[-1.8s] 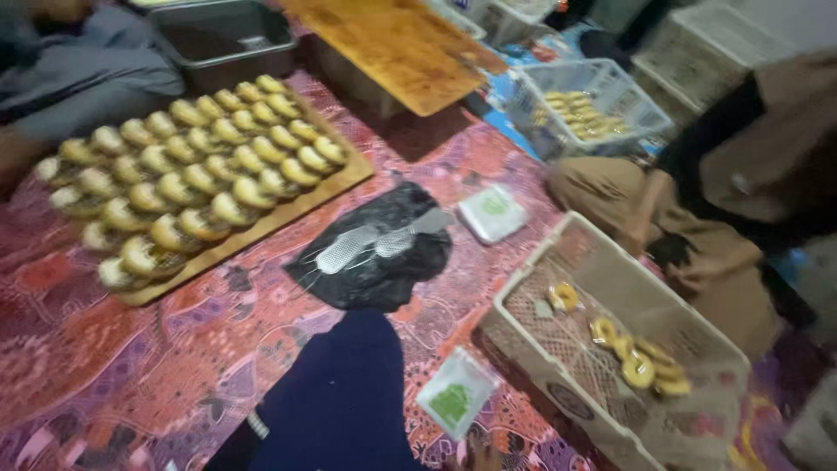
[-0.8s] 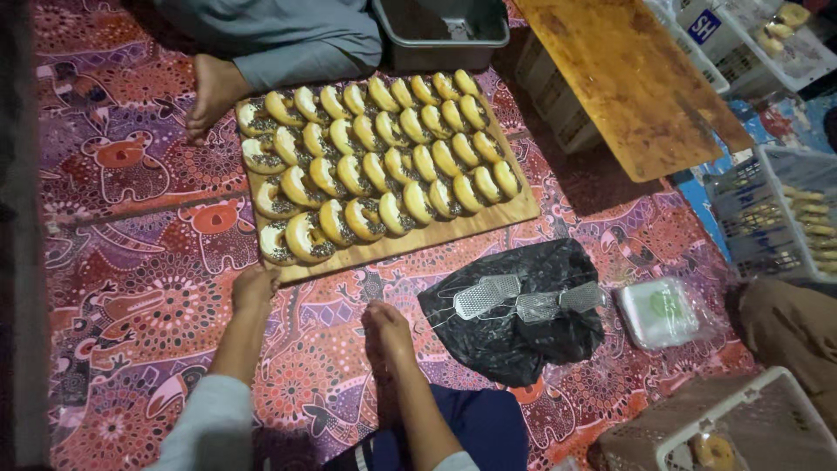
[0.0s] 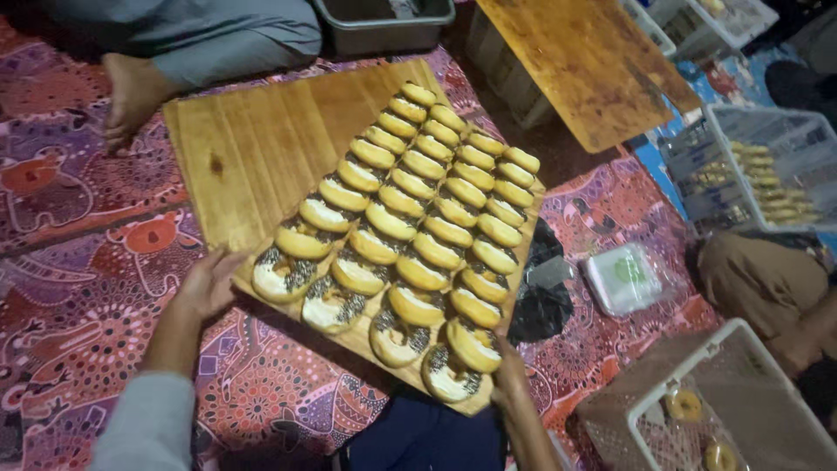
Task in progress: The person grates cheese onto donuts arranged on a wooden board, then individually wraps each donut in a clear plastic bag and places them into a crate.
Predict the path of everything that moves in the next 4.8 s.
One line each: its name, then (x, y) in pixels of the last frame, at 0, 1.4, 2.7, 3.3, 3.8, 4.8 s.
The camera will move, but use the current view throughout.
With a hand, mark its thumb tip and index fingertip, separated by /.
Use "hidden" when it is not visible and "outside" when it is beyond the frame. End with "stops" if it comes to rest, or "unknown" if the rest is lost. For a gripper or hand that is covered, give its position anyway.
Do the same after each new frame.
wooden board loaded with donuts: (408, 246) (611, 452) outside outside stops
left hand: (230, 252)/(255, 260) (505, 394)/(511, 400) outside (372, 465)/(366, 439) (20, 311)/outside outside
right hand: (498, 329)/(478, 326) outside outside outside (467, 297)/(459, 275) (262, 441)/(245, 413)

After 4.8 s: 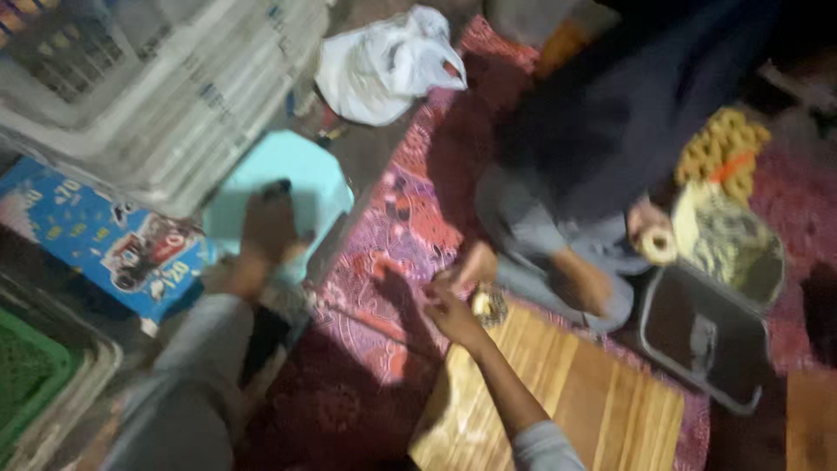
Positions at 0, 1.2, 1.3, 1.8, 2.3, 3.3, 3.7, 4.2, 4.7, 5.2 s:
white plastic bag: (386, 65) (501, 243) (469, 262) (417, 267) (570, 326) (581, 340) (590, 351) (576, 370) stops
large rectangular cheese block: hidden hidden hidden hidden hidden hidden hidden (634, 415) (610, 386) (587, 359)
left hand: (311, 231)/(285, 185) (344, 245)/(350, 205) (346, 208)/(350, 175) (424, 266)/(430, 263) (543, 285)/(544, 284) (551, 317)/(546, 330) (568, 321)/(570, 332) (568, 336)/(575, 342) (560, 341)/(565, 346) (557, 326)/(572, 326)
right hand: (424, 307)/(427, 287) (466, 262)/(467, 254) (415, 292)/(420, 276) (402, 276)/(411, 270) (497, 318)/(536, 325) (554, 321)/(561, 322) (549, 371)/(563, 374) (581, 430)/(576, 420) (535, 330)/(547, 326) (528, 386)/(538, 384)

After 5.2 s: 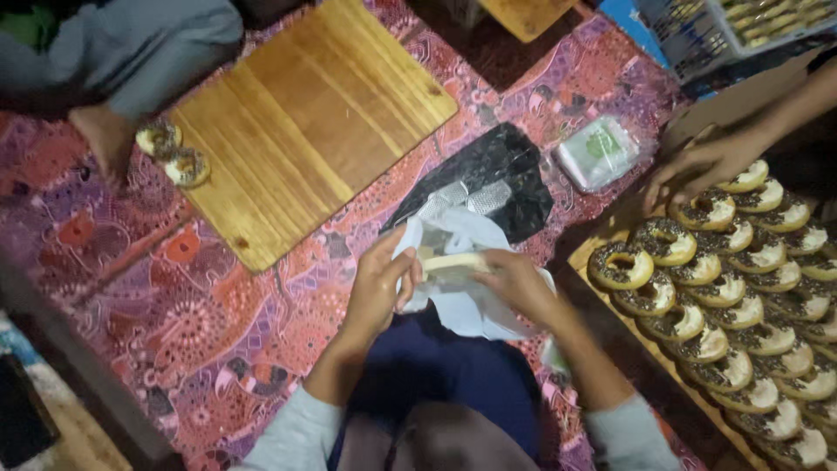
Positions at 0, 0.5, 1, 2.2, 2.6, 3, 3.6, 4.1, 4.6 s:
white plastic bag: (464, 272) (471, 277) (457, 264) (424, 261) (421, 247) (422, 253) (261, 253) (257, 287) (275, 292)
large rectangular cheese block: (454, 264) (661, 175) hidden hidden hidden outside stops
small cheese piece: hidden hidden hidden hidden (471, 325) (433, 310) (512, 290) (482, 243) (479, 228)
left hand: (413, 251)/(421, 222) (416, 268)/(422, 237) (423, 302)/(424, 261) (413, 342)/(412, 269) (405, 294)/(405, 284) (378, 268)/(386, 262) (252, 284)/(237, 275) (344, 276)/(317, 285) (358, 306)/(349, 320)
right hand: (479, 275)/(480, 258) (682, 191)/(664, 184) (445, 269)/(434, 272) (401, 248)/(403, 237) (478, 307)/(461, 296) (434, 288)/(421, 278) (523, 277)/(506, 275) (479, 240)/(482, 233) (475, 227)/(478, 224)

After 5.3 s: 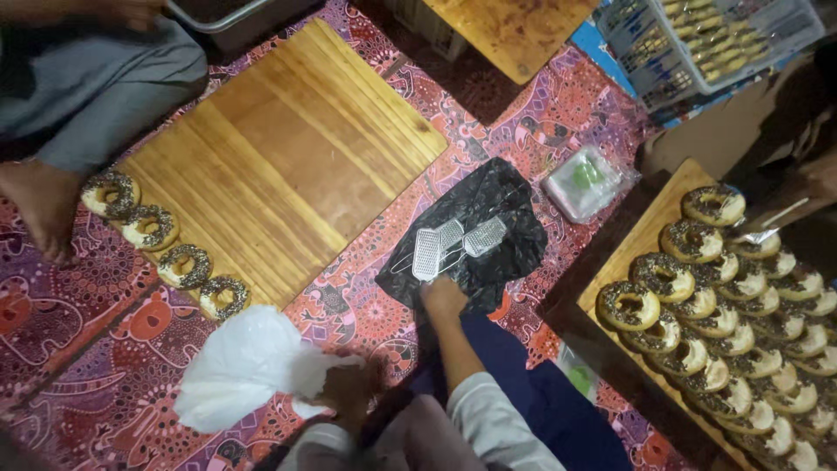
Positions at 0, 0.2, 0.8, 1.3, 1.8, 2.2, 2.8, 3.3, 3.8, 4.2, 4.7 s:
white plastic bag: (249, 366) (246, 359) (304, 345) stops
small cheese piece: (437, 278) (435, 276) (562, 346) (574, 401) (578, 401) (621, 396) (631, 395) (628, 390) (650, 370) (717, 314) (702, 304)
metal hand grater: (484, 237) (484, 237) (509, 210) (530, 178) (567, 239) (683, 365) (668, 412) (659, 392) (654, 360) (690, 317) (688, 308)
left hand: (338, 379)/(332, 386) (341, 384)/(337, 388) (466, 240)/(464, 232) (490, 213)/(490, 223) (511, 255)/(502, 273) (586, 358)/(559, 355) (579, 407)/(570, 410) (582, 410)/(585, 377) (594, 373)/(600, 372) (650, 334)/(656, 344) (657, 333)/(658, 346)
right hand: (424, 279)/(437, 283) (427, 275)/(438, 274) (564, 343)/(556, 328) (587, 396)/(573, 382) (589, 397)/(576, 382) (634, 400)/(623, 377) (642, 400)/(638, 378) (640, 398)/(632, 371) (665, 367)/(663, 364) (729, 305)/(731, 304) (700, 293)/(709, 297)

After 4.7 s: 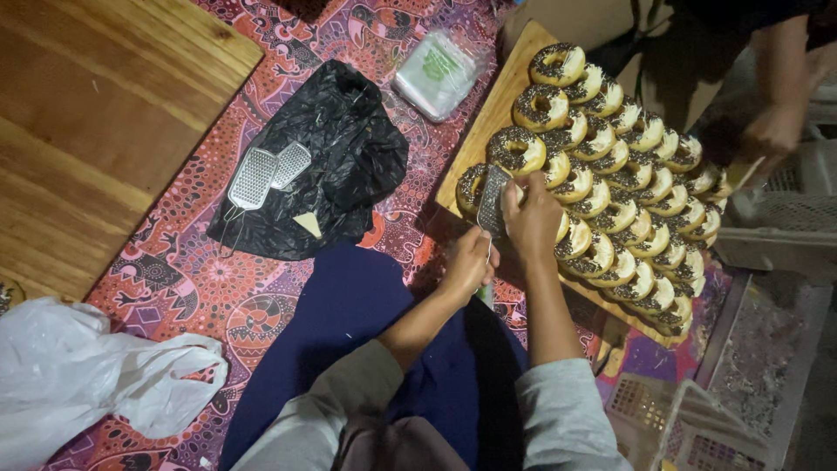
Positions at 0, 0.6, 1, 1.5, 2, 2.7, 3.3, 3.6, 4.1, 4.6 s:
small cheese piece: (515, 192) (511, 188) (522, 192) (555, 207) (536, 211) (572, 227) (561, 224) (553, 225) (592, 240) (578, 234)
metal hand grater: (494, 201) (486, 243) (458, 265) (512, 226) (514, 222) (521, 267) (534, 234) (501, 327) (556, 260) (554, 248)
left hand: (488, 234)/(492, 247) (470, 277)/(475, 294) (437, 301)/(443, 315) (494, 258)/(502, 268) (507, 252)/(508, 267) (499, 296)/(501, 313) (525, 267)/(526, 281) (486, 342)/(487, 359) (536, 289)/(539, 304) (547, 276)/(549, 291)
right hand: (511, 182)/(520, 184) (508, 180)/(516, 181) (528, 176)/(532, 180) (565, 196)/(563, 199) (535, 197)/(542, 199) (588, 212)/(587, 219) (558, 210)/(566, 213) (560, 212)/(567, 215) (604, 224)/(605, 234) (578, 223)/(583, 224)

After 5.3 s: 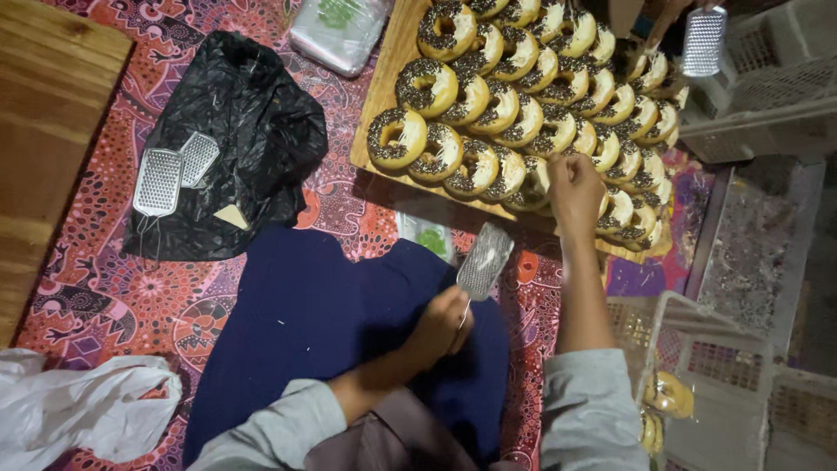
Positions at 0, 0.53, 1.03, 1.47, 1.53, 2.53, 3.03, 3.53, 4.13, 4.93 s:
small cheese piece: (551, 174) (522, 177) (526, 187) (530, 195) (530, 196) (557, 187) (557, 181) (555, 177) (590, 190) (595, 181)
metal hand grater: (484, 262) (501, 193) (502, 226) (466, 233) (462, 223) (533, 199) (533, 197) (514, 287) (540, 231) (572, 209)
left hand: (464, 295)/(472, 307) (498, 221)/(505, 238) (492, 262)/(495, 278) (452, 274)/(459, 285) (450, 266)/(458, 274) (522, 234)/(530, 246) (532, 228)/(537, 242) (499, 317)/(502, 334) (527, 265)/(529, 277) (567, 241)/(572, 253)
right hand: (556, 157)/(558, 171) (517, 161)/(527, 166) (517, 156)/(526, 157) (549, 163)/(541, 183) (545, 175)/(533, 193) (571, 167)/(569, 181) (551, 165)/(562, 174) (555, 162)/(565, 171) (604, 168)/(604, 185) (592, 170)/(601, 176)

